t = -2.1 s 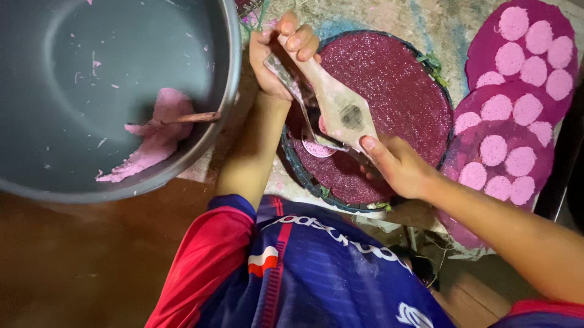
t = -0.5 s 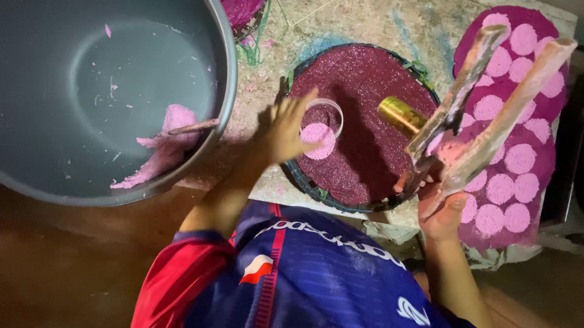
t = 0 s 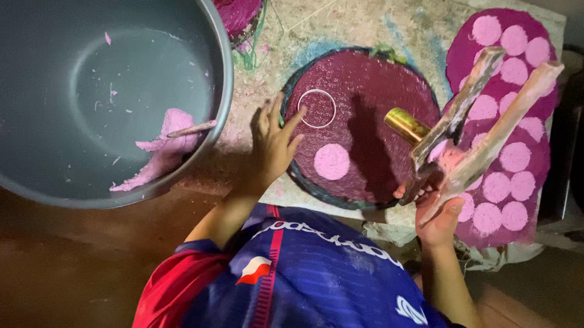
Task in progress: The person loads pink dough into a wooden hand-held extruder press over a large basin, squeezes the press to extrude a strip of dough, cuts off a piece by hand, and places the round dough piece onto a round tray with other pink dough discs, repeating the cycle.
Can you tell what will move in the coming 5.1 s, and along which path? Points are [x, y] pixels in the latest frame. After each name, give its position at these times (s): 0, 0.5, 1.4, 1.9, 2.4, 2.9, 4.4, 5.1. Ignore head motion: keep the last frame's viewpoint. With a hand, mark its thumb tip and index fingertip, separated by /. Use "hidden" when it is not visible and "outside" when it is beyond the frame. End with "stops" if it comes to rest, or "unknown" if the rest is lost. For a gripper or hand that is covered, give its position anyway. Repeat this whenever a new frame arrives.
wooden hand-held dough press: [456, 146] [445, 142] [338, 108] [332, 94] [341, 90] [355, 90] [318, 275] [20, 121]
white ring mold: [317, 108] [321, 132] [342, 71] stops
round maroon mesh tray with black rim: [361, 128] [370, 114] stops
dough-coated wooden spatula: [192, 129] [192, 129] [192, 129] [192, 129] [192, 129] [192, 129] [192, 129] [169, 101]
left hand: [299, 137]/[302, 110] [314, 155]/[320, 147] [265, 52]/[285, 67] [262, 27]/[281, 48] [275, 29]/[292, 47] [305, 62]/[318, 59] [270, 259]/[286, 245] [67, 146]/[63, 141]
right hand: [463, 206]/[423, 168] [454, 197]/[412, 168] [367, 121]/[377, 151] [357, 114]/[362, 126] [372, 105]/[378, 122] [381, 119]/[374, 124] [380, 295]/[375, 259] [188, 124]/[173, 91]

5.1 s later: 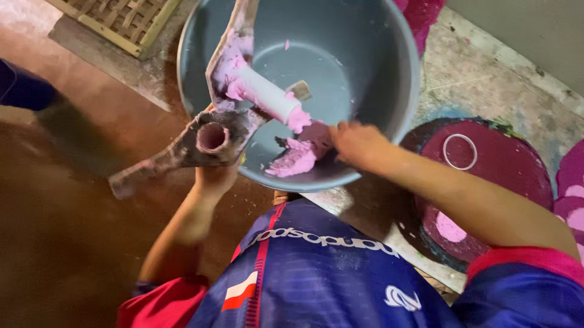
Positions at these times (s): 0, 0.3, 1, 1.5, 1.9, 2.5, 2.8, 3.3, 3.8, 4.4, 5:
wooden hand-held dough press: [224, 114] [230, 128] [227, 122] [281, 127] [262, 110] [254, 87] [265, 87] [286, 122] [279, 117] [256, 97] [232, 59]
dough-coated wooden spatula: [324, 135] [333, 114] [300, 155] [348, 113] [328, 134] [328, 113] [329, 116] [308, 141] [302, 133] [304, 123] [307, 100]
left hand: [243, 143]/[240, 138] [252, 132]/[237, 109] [249, 124]/[222, 96] [284, 141]/[279, 100] [278, 127]/[272, 94] [261, 105]/[263, 91] [279, 116]/[284, 101] [301, 140]/[304, 114] [289, 135]/[296, 98] [269, 101]/[263, 68] [253, 82]/[246, 57]
right hand: [336, 160]/[334, 130] [357, 124]/[354, 123] [311, 167]/[310, 163] [373, 126]/[371, 115] [379, 157]/[369, 144] [412, 141]/[396, 125] [385, 138]/[384, 129] [319, 151]/[313, 135] [320, 148]/[319, 135] [337, 147]/[329, 129] [320, 133]/[311, 107]

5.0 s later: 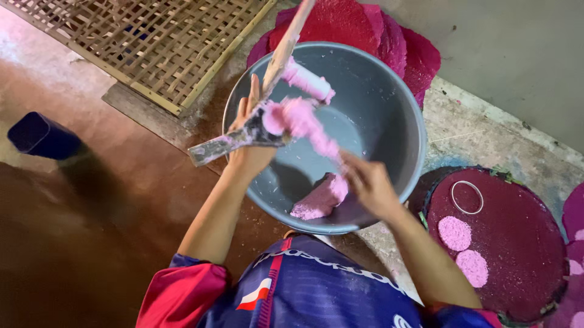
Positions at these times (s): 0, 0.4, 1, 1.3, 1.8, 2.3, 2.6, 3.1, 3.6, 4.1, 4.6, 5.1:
wooden hand-held dough press: [266, 114] [252, 86] [445, 237] outside [541, 294] outside outside outside outside outside outside [511, 296]
white ring mold: [467, 198] [467, 198] [467, 198] [467, 198] [467, 198] [467, 198] [467, 198] [467, 198] [467, 198] [467, 198] [461, 253] [483, 264]
round maroon mesh tray with black rim: [495, 244] [495, 244] [495, 244] [495, 244] [495, 244] [480, 245] [466, 237] [506, 195] [506, 199] [488, 238] [498, 246] [498, 246]
dough-coated wooden spatula: [326, 146] [297, 176] [322, 203] [335, 216] stops
left hand: [282, 132]/[278, 112] [256, 103]/[236, 74] [396, 256]/[411, 237] [459, 324]/[460, 294] [507, 284]/[524, 264] [427, 237]/[426, 202] [418, 235]/[402, 207] [435, 207]/[434, 185] [436, 217]/[434, 193] [426, 253]/[424, 231] [448, 269]/[447, 265] [475, 207]/[504, 218]
right hand: [340, 174]/[332, 152] [327, 193]/[313, 176] [570, 258]/[547, 177] outside outside/[512, 319] outside/[539, 318] outside/[534, 316] outside outside outside outside outside

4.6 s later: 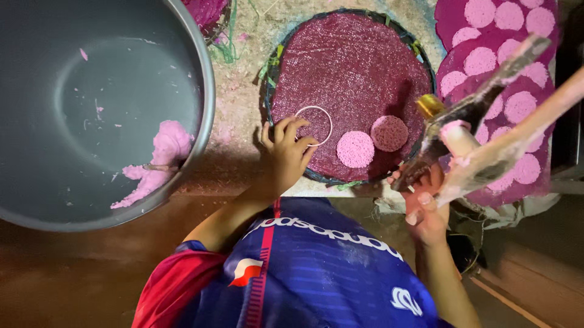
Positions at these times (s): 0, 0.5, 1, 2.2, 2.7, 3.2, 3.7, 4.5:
wooden hand-held dough press: [465, 141] [364, 147] [363, 125] [330, 110] [344, 101] [395, 109] [444, 140] [350, 116]
white ring mold: [313, 126] [312, 135] [312, 135] [312, 135] [312, 135] [321, 133] [310, 98] [310, 115]
left hand: [317, 147]/[314, 143] [275, 72]/[326, 64] [288, 73]/[304, 58] [269, 50]/[279, 55] [280, 39]/[291, 43] [314, 149]/[329, 99] [305, 99]/[297, 50] [278, 69]/[315, 50]
right hand: [422, 196]/[423, 161] [410, 196]/[363, 186] [417, 146]/[389, 165] [363, 132]/[361, 163] [373, 126]/[370, 148] [421, 172]/[386, 149] [456, 201]/[421, 156] [392, 145]/[367, 167]

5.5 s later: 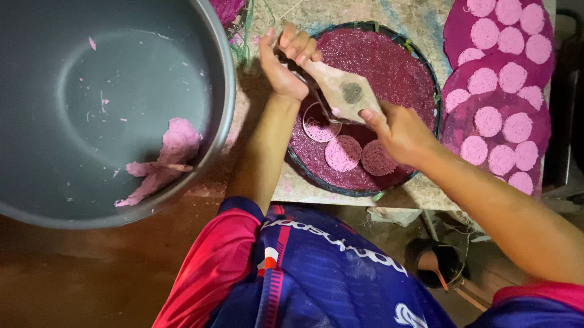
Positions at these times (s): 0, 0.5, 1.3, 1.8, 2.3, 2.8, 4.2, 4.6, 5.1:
wooden hand-held dough press: [339, 93] [345, 97] [386, 86] [447, 125] [281, 250] [144, 260] [17, 153] outside [82, 114]
white ring mold: [322, 122] [322, 122] [321, 121] [326, 74] [319, 51] stops
dough-coated wooden spatula: [173, 167] [173, 167] [173, 167] [173, 167] [173, 167] [173, 167] [145, 148] [96, 165] outside
left hand: [271, 25]/[283, 45] [279, 37]/[290, 54] [321, 129]/[325, 81] [334, 106]/[332, 32] [271, 250]/[285, 224] [90, 224]/[124, 223] [31, 146]/outside [5, 134]/outside [109, 130]/[62, 85]
right hand: [366, 111]/[372, 113] [369, 112]/[384, 137] [410, 142]/[387, 133] [443, 172]/[411, 161] [341, 257]/[336, 201] [215, 272]/[227, 227] [196, 148]/[183, 141] [177, 147]/[169, 135] [95, 131]/[82, 123]

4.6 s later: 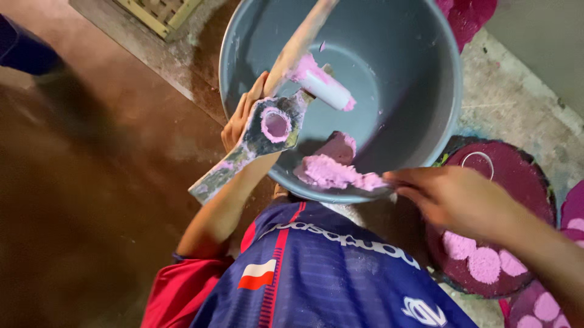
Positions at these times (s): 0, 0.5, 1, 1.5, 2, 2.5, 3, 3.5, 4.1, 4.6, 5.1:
wooden hand-held dough press: [278, 109] [329, 124] [318, 103] [314, 101] [307, 105] [317, 117] [290, 75] [285, 60] [428, 174] [450, 293] [501, 263]
dough-coated wooden spatula: [360, 180] [355, 146] [356, 142] [379, 132] [354, 145] [344, 144] [327, 116] [334, 115] [343, 148] [350, 170] [350, 170]
left hand: [286, 110]/[267, 74] [333, 142]/[338, 102] [325, 128]/[315, 66] [324, 123]/[333, 96] [309, 117]/[309, 88] [331, 138]/[336, 99] [303, 86]/[273, 35] [295, 70]/[286, 42] [373, 207]/[398, 191] [433, 284]/[434, 250] [456, 233]/[493, 212]
right hand: [401, 196]/[390, 181] [376, 160]/[373, 150] [378, 149]/[379, 140] [444, 151]/[438, 141] [385, 160]/[383, 148] [362, 153]/[362, 142] [346, 146]/[341, 112] [350, 140]/[345, 110] [568, 179]/[555, 93] outside outside/[474, 288]

